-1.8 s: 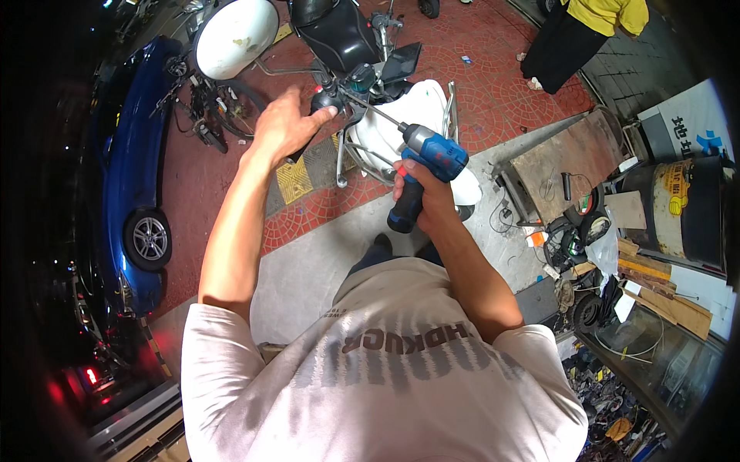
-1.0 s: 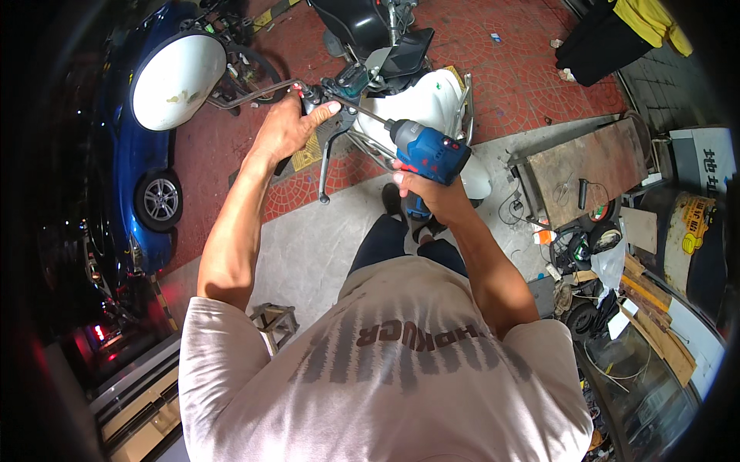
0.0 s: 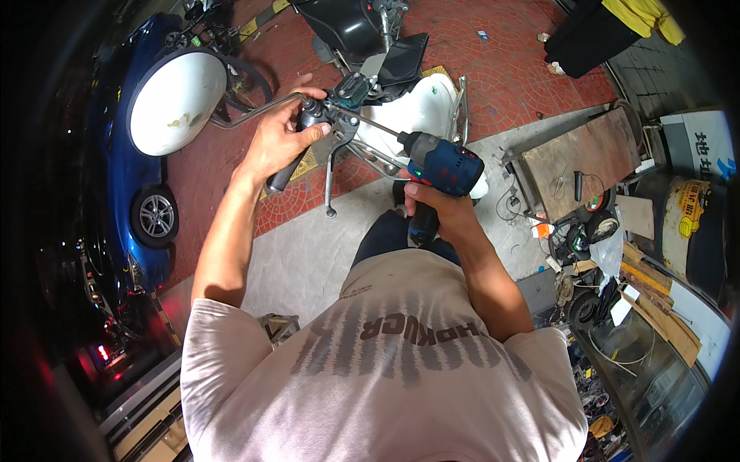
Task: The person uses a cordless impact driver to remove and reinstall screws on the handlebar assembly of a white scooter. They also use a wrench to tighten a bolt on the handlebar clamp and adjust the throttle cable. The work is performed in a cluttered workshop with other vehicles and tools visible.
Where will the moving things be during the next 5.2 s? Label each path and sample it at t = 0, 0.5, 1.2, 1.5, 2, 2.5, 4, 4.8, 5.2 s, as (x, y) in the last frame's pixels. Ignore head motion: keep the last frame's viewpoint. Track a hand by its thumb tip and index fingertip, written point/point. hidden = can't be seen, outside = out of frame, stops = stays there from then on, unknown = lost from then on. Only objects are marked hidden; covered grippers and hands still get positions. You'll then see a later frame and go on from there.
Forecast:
blue cordless impact driver: (439, 170) (455, 185) (426, 184) (416, 197) (419, 182) (427, 175) (411, 187) stops
black throttle grip: (287, 165) (291, 162) (284, 144) stops
scooter handlebar with brake lever and round mirror: (335, 103) (340, 106) (335, 90) (337, 93) (341, 95) (332, 88) stops
left hand: (329, 129)/(324, 101) (328, 126)/(332, 105) (325, 89)/(324, 88) (319, 70)/(313, 67) (317, 68)/(309, 82) (291, 89)/(309, 115) (295, 91)/(330, 112) (317, 107)/(313, 104) (317, 111)/(310, 108)
right hand: (410, 187)/(405, 174) (426, 201)/(423, 186) (402, 194)/(397, 185) (391, 203)/(388, 194) (392, 194)/(391, 184) (401, 187)/(399, 178) (385, 198)/(383, 187) stops

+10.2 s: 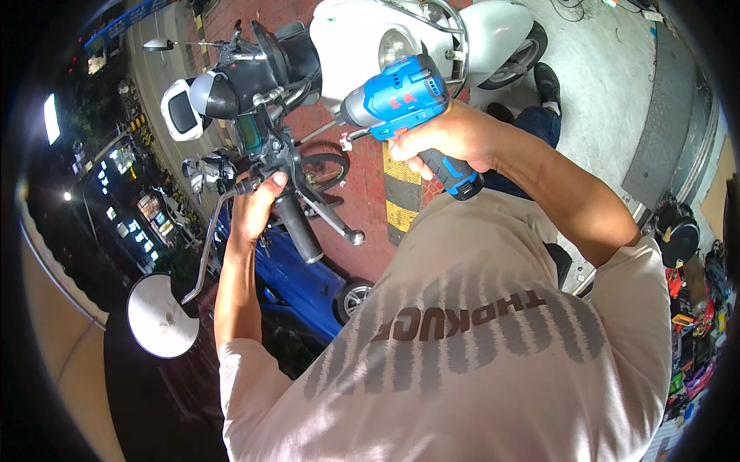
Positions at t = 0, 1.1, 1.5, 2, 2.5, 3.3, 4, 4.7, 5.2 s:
blue cordless impact driver: (401, 102) (404, 108) (402, 109) (399, 110) (398, 109) (410, 107) (427, 101) (476, 111) (518, 114)
black throttle grip: (296, 224) (298, 226) (297, 224) (297, 221) (296, 220) (305, 216) (329, 197) (325, 189) (328, 190)
scooter handlebar with brake lever and round mirror: (266, 148) (265, 149) (266, 147) (266, 148) (265, 146) (273, 140) (286, 132) (277, 131) (283, 126)
left hand: (280, 174)/(286, 170) (280, 176)/(285, 173) (274, 175)/(278, 172) (236, 180)/(290, 163) (242, 173)/(285, 170) (283, 181)/(296, 165) (293, 153)/(299, 134) (298, 146)/(299, 131) (311, 128)/(308, 125)
right hand: (394, 152)/(387, 145) (395, 154)/(388, 148) (392, 156)/(387, 151) (390, 157)/(384, 147) (390, 157)/(383, 146) (396, 153)/(393, 150) (414, 135)/(409, 139) (466, 141)/(456, 141) (501, 148)/(485, 141)

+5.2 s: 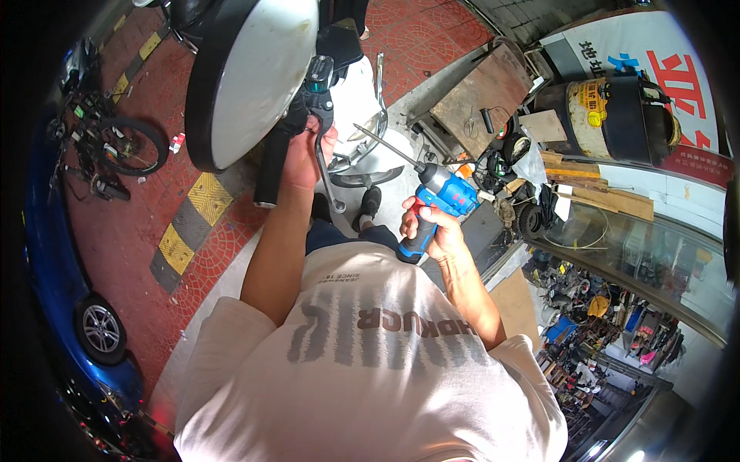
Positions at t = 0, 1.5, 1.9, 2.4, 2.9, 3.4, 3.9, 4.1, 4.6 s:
blue cordless impact driver: (441, 200) (361, 118) (369, 87) (369, 73) (365, 93) (346, 82) (359, 66) (348, 98) (346, 82)
black throttle grip: (273, 164) (293, 158) (286, 160) (284, 157) (284, 156) (281, 159) (289, 151) (292, 152) (298, 156)
scooter handlebar with brake lever and round mirror: (313, 95) (287, 90) (286, 91) (289, 85) (287, 88) (278, 92) (284, 90) (285, 90) (280, 86)
left hand: (304, 113)/(306, 110) (328, 111)/(336, 98) (318, 110)/(327, 100) (324, 142)/(337, 130) (312, 127)/(315, 147) (318, 119)/(333, 102) (323, 112)/(322, 102) (329, 115)/(318, 100) (335, 122)/(311, 102)
right hand: (424, 210)/(406, 204) (335, 97)/(316, 76) (324, 93)/(303, 80) (314, 92)/(289, 89) (344, 72)/(310, 57) (350, 80)/(319, 54) (306, 83)/(307, 55) (323, 86)/(313, 59) (347, 95)/(326, 58)

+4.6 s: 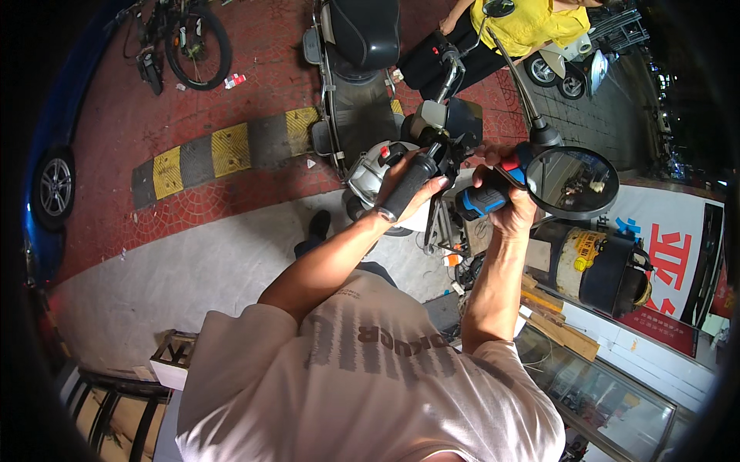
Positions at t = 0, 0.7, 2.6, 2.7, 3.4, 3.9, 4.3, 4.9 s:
blue cordless impact driver: (506, 179) (517, 147) (520, 178) (522, 186) (448, 315) (426, 333) (427, 356) (421, 350)
black throttle grip: (407, 188) (399, 192) (343, 245) (341, 245) (336, 232) (417, 290) (495, 322) (498, 331)
left hand: (443, 182)/(431, 153) (405, 153)/(414, 181) (353, 203)/(367, 250) (351, 203)/(365, 249) (334, 196)/(349, 214) (426, 271)/(429, 289) (504, 329)/(494, 317) (509, 331)/(500, 324)
right hand: (508, 189)/(499, 151) (532, 167)/(492, 135) (512, 157)/(497, 131) (517, 163)/(503, 139) (435, 316)/(435, 318) (416, 341)/(417, 344) (415, 356)/(413, 359) (413, 353)/(409, 354)

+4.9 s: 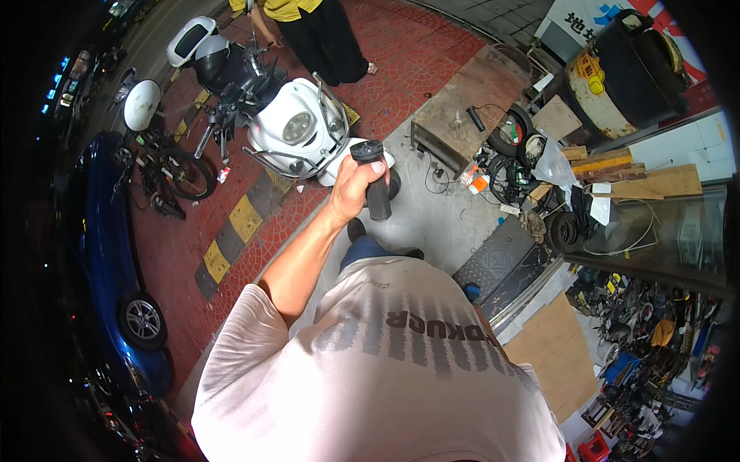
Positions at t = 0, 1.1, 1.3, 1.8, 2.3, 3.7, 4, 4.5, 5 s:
blue cordless impact driver: (472, 292) (360, 187) (334, 192) (309, 208) (308, 206) (331, 215) (336, 217) (334, 211) (340, 228)
black throttle grip: (373, 180) (318, 182) (294, 178) (277, 189) (276, 188) (291, 198) (294, 200) (301, 198) (307, 212)
scooter handlebar with brake lever and round mirror: (223, 111) (223, 111) (223, 111) (223, 111) (223, 111) (223, 111) (223, 111) (223, 111) (242, 97)
left hand: (378, 168)/(386, 172) (299, 165)/(318, 162) (272, 161)/(297, 154) (259, 168)/(283, 163) (256, 172)/(284, 164) (271, 189)/(291, 177) (273, 192)/(293, 180) (281, 186)/(298, 176) (240, 127)/(261, 138)
right hand: (462, 300)/(462, 303) (333, 193)/(344, 182) (306, 197)/(322, 189) (281, 208)/(304, 202) (282, 207)/(305, 201) (304, 214)/(325, 211) (310, 213)/(330, 212) (309, 209)/(327, 207) (317, 224)/(330, 225)

